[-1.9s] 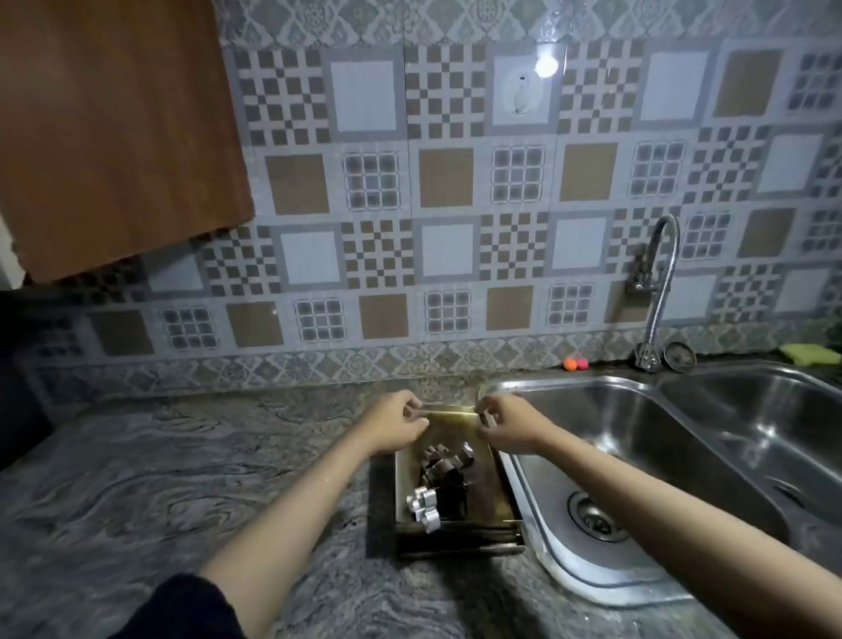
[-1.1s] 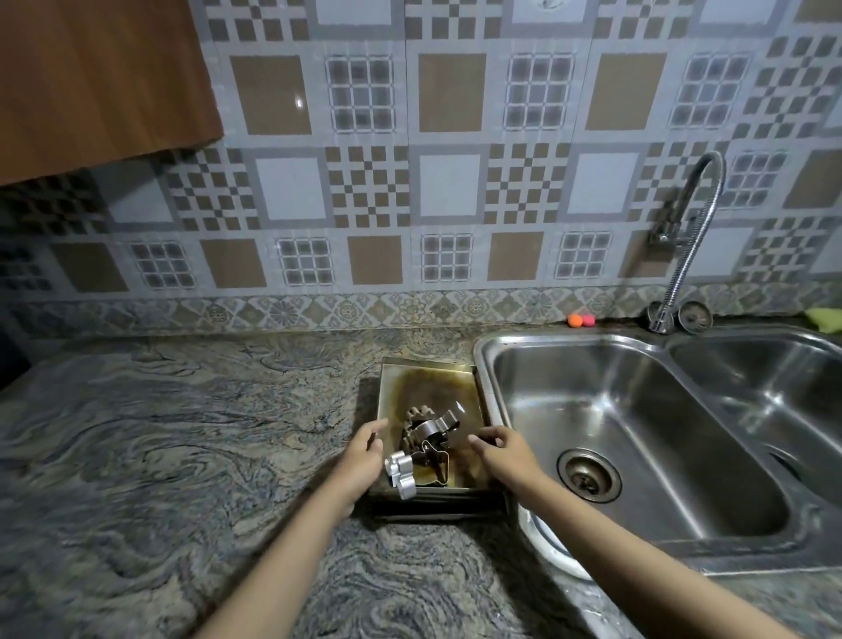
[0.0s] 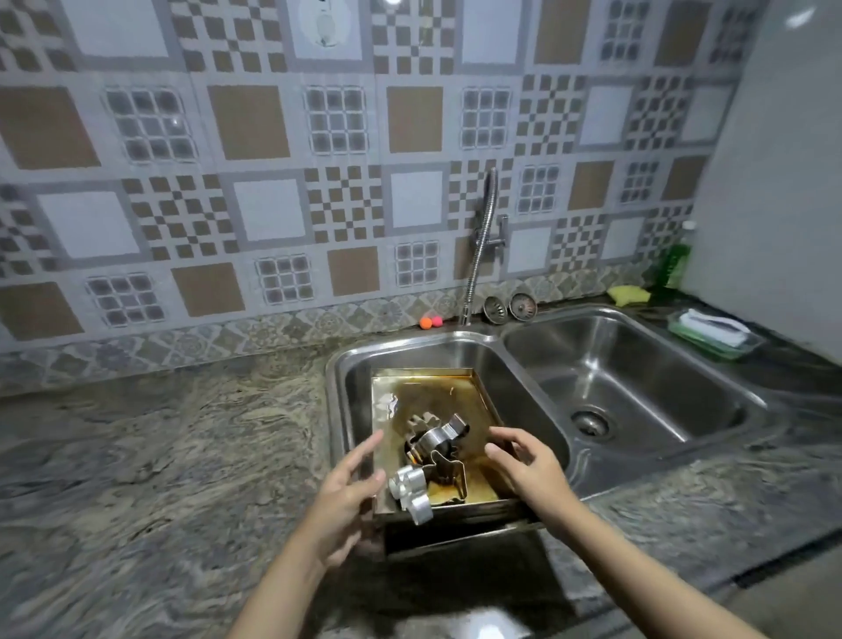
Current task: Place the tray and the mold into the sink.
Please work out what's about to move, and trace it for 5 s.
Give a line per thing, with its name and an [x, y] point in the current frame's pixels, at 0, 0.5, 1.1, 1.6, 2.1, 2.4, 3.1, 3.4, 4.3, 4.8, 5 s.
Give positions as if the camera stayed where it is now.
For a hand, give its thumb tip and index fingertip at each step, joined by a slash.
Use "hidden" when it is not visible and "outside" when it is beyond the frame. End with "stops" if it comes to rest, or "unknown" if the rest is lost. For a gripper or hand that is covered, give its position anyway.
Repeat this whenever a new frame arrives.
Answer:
stained metal baking tray: [438, 436] [606, 416] [616, 362] [580, 381] [570, 400] [576, 399] stops
metal baking tray: [460, 538] [685, 497] [667, 404] [632, 410] [622, 429] hidden hidden hidden hidden hidden hidden
bunch of metal cookie molds: [430, 464] [636, 435] [633, 368] [599, 384] [593, 409] [599, 404] [599, 404] [599, 403] [652, 447] stops
left hand: [391, 480]/[390, 432] [601, 451]/[594, 410] [604, 385]/[600, 356] [580, 400]/[572, 374] [580, 421]/[566, 394] [579, 395]/[565, 379] [596, 399]/[587, 386] [590, 404]/[592, 389] [649, 432]/[661, 427] [601, 405]/[582, 402] [592, 402]/[577, 398]
right hand: [486, 450]/[483, 434] [680, 420]/[669, 405] [669, 358]/[663, 347] [627, 374]/[620, 366] [612, 391]/[611, 389] [613, 385]/[611, 378] [613, 408]/[589, 379] [614, 408]/[597, 381] [674, 448]/[648, 433] [634, 407]/[621, 399] [629, 405]/[620, 398]

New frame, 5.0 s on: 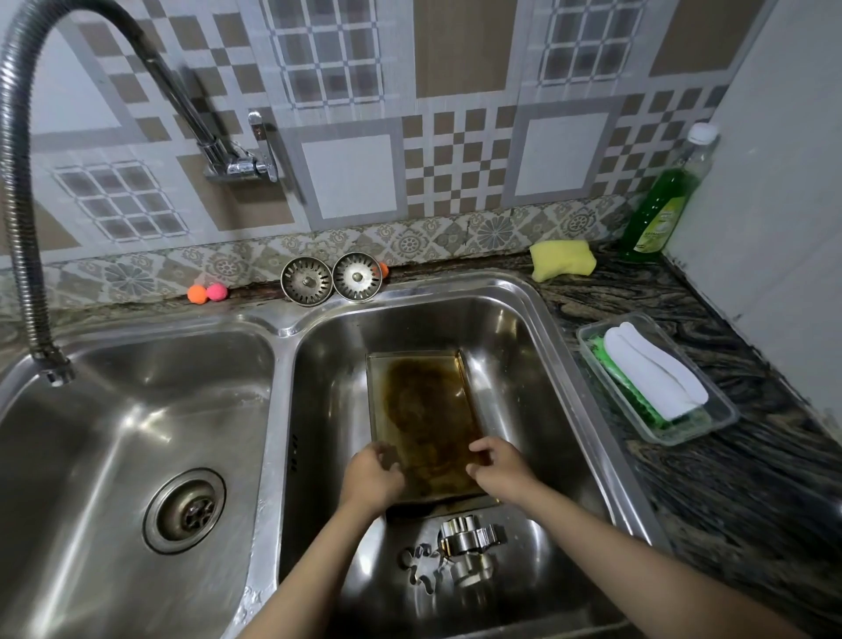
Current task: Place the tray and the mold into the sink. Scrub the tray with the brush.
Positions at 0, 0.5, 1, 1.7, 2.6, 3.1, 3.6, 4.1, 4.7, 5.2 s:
stained metal baking tray: [426, 424] [426, 407] [443, 405] [442, 387] [442, 422] [387, 367] [385, 388] [399, 380] [420, 393] [411, 413]
white scrub brush with green bristles: [650, 372] [650, 372] [640, 371] [495, 413] [445, 343] [401, 428] [390, 382] [445, 346] [402, 388] [421, 344]
left hand: [397, 465]/[390, 445] [392, 459]/[389, 405] [400, 481]/[398, 409] [456, 514]/[469, 438] [396, 510]/[393, 456] [367, 467]/[352, 413] [359, 476]/[344, 424] [366, 479]/[365, 425] [385, 477]/[377, 427] [373, 500]/[364, 447]
right hand: [468, 467]/[468, 447] [488, 438]/[488, 413] [655, 377]/[635, 334] [491, 439]/[506, 378] [434, 352]/[454, 310] [393, 449]/[402, 394] [379, 398]/[396, 355] [432, 354]/[454, 311] [391, 403]/[413, 337] [409, 356]/[428, 305]

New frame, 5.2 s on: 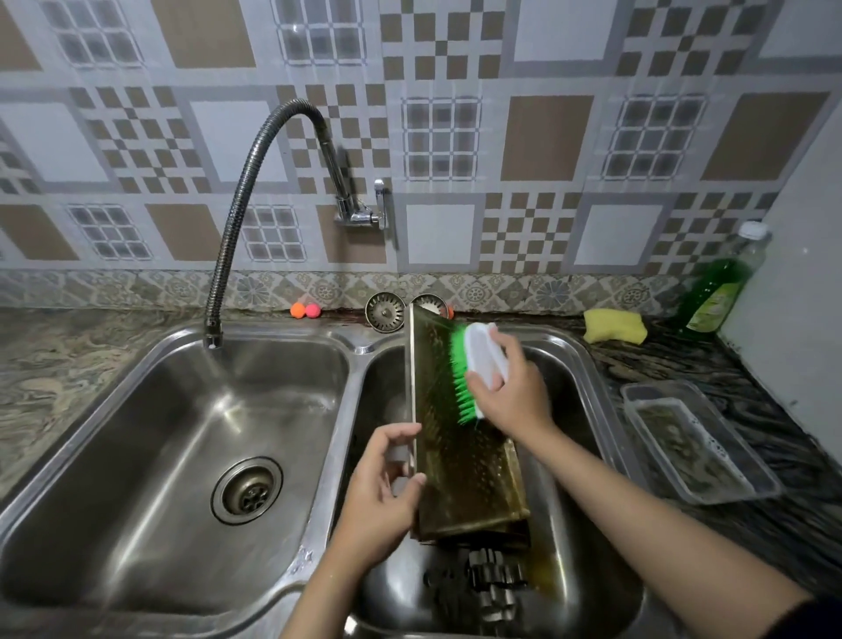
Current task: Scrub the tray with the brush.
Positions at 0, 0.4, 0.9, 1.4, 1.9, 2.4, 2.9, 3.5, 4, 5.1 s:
stained metal baking tray: [460, 428] [443, 404] [436, 379] [416, 377] [434, 398] [477, 434] [452, 453] [501, 475] [431, 414] [479, 474]
white scrub brush with green bristles: [478, 368] [481, 430] [436, 423] [454, 431] [543, 371] [534, 391] [500, 443] [512, 351] [513, 417] [461, 383]
left hand: [424, 478]/[424, 432] [414, 455]/[414, 412] [421, 453]/[413, 410] [414, 450]/[402, 414] [386, 459]/[376, 418] [434, 443]/[426, 419] [472, 443]/[470, 414] [455, 463]/[452, 421] [401, 424]/[385, 386] [445, 455]/[439, 419]
right hand: [467, 375]/[488, 336] [470, 440]/[488, 398] [421, 437]/[445, 388] [441, 443]/[461, 391] [509, 426]/[505, 385] [506, 431]/[499, 412] [496, 448]/[502, 414] [497, 339]/[516, 314] [497, 411]/[513, 382] [447, 369]/[470, 342]

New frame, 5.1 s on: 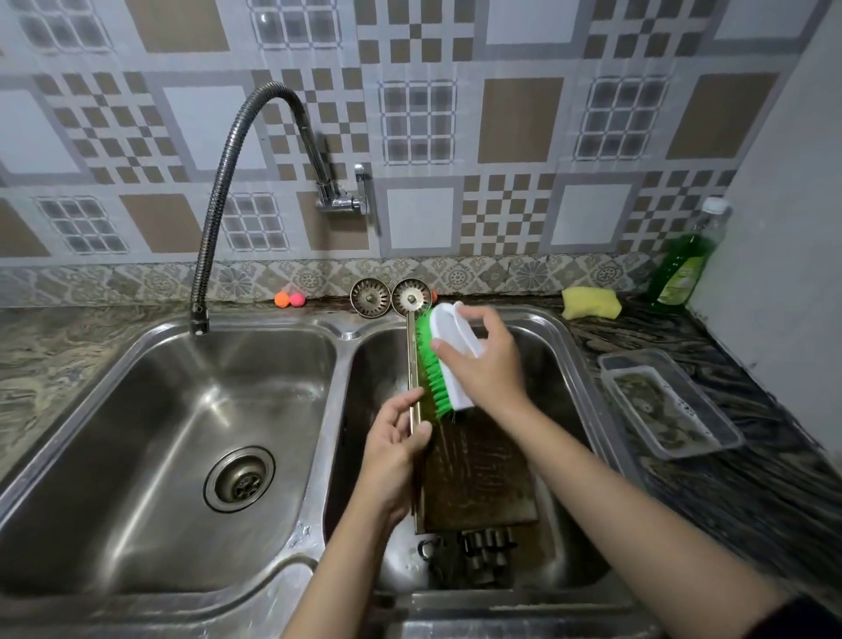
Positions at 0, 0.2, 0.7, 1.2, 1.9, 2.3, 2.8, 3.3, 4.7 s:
stained metal baking tray: [467, 441] [430, 411] [444, 419] [498, 428] [304, 461] [228, 442] [252, 455] stops
dark stained metal baking tray: [471, 480] [471, 480] [471, 480] [471, 480] [471, 480] [471, 480] [471, 480] [444, 428] [527, 368]
white scrub brush with green bristles: [447, 356] [428, 420] [508, 386] [570, 332] [417, 404] [376, 396] [425, 425] [514, 460] [664, 371]
left hand: [434, 425]/[427, 392] [397, 414]/[391, 383] [445, 436]/[440, 407] [481, 428]/[452, 391] [217, 478]/[235, 452] [167, 438]/[185, 418] [235, 415]/[243, 402] [431, 454]/[427, 443] [445, 409]/[456, 375]
right hand: [434, 343]/[455, 316] [410, 413]/[429, 377] [471, 393]/[469, 352] [520, 357]/[516, 328] [390, 393]/[397, 359] [358, 435]/[367, 373] [407, 466]/[416, 406] [488, 486]/[501, 418] [655, 383]/[657, 337]

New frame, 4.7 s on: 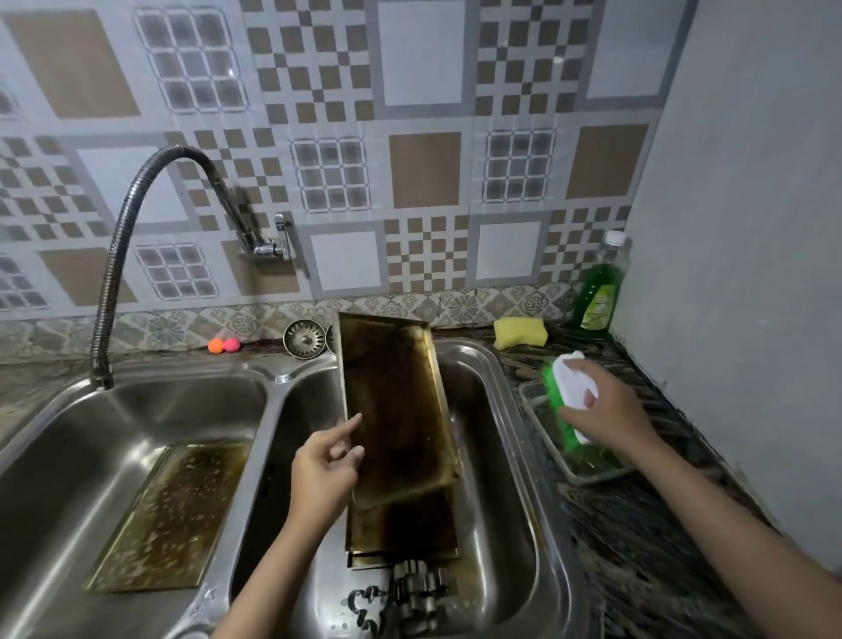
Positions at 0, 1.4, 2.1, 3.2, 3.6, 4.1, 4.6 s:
dark stained metal baking tray: [395, 408] [402, 480] [374, 425] [362, 412] [378, 428] [348, 428] [386, 443]
white scrub brush with green bristles: [571, 397] [401, 396] [375, 451] [369, 462] [421, 381] [460, 411] [452, 423]
left hand: [358, 450]/[364, 415] [343, 481]/[351, 452] [338, 459]/[341, 430] [319, 449]/[318, 421] [333, 454]/[336, 426] [291, 465]/[288, 437] [321, 475]/[327, 459]
right hand: [563, 409]/[563, 364] [385, 397]/[404, 349] [356, 450]/[382, 398] [363, 457]/[382, 407] [412, 372]/[432, 337] [441, 423]/[448, 382] [430, 445]/[418, 428]

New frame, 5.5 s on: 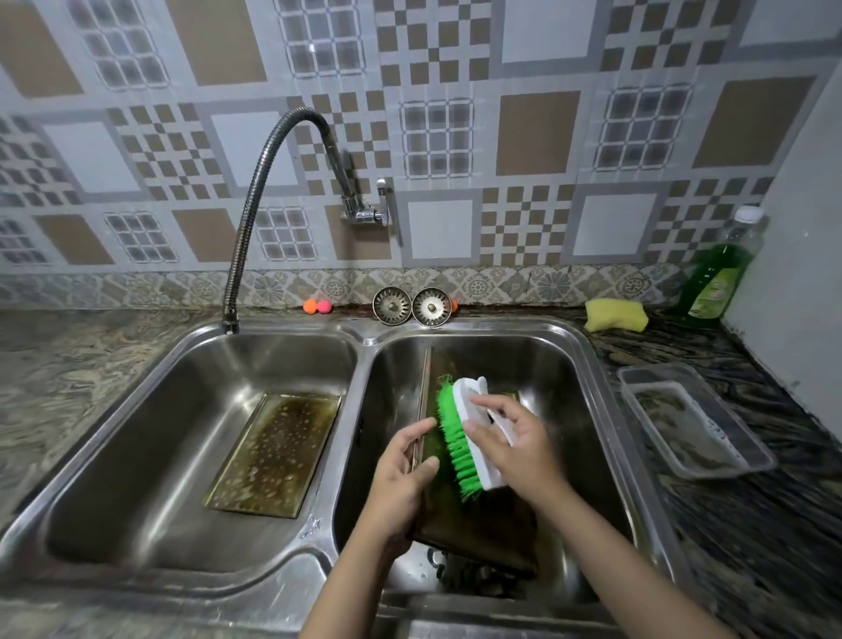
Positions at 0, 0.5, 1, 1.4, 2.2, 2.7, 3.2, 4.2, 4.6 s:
dark stained metal baking tray: [474, 474] [463, 458] [415, 384] [468, 422] [455, 437] [422, 427] [481, 426] [227, 453] [253, 439]
white scrub brush with green bristles: [474, 435] [477, 364] [501, 433] [476, 350] [475, 367] [486, 440] [547, 354] [322, 408] [352, 416]
left hand: [447, 466]/[441, 426] [425, 471]/[421, 425] [393, 405]/[379, 366] [439, 425]/[434, 386] [412, 450]/[406, 404] [400, 434]/[396, 400] [496, 455]/[501, 423] [168, 458]/[189, 444] [208, 450]/[230, 435]
right hand: [463, 426]/[467, 402] [462, 362]/[487, 317] [483, 431]/[516, 386] [459, 337]/[488, 302] [455, 357]/[482, 325] [463, 446]/[465, 395] [488, 377]/[482, 355] [310, 389]/[312, 375] [348, 398]/[356, 383]

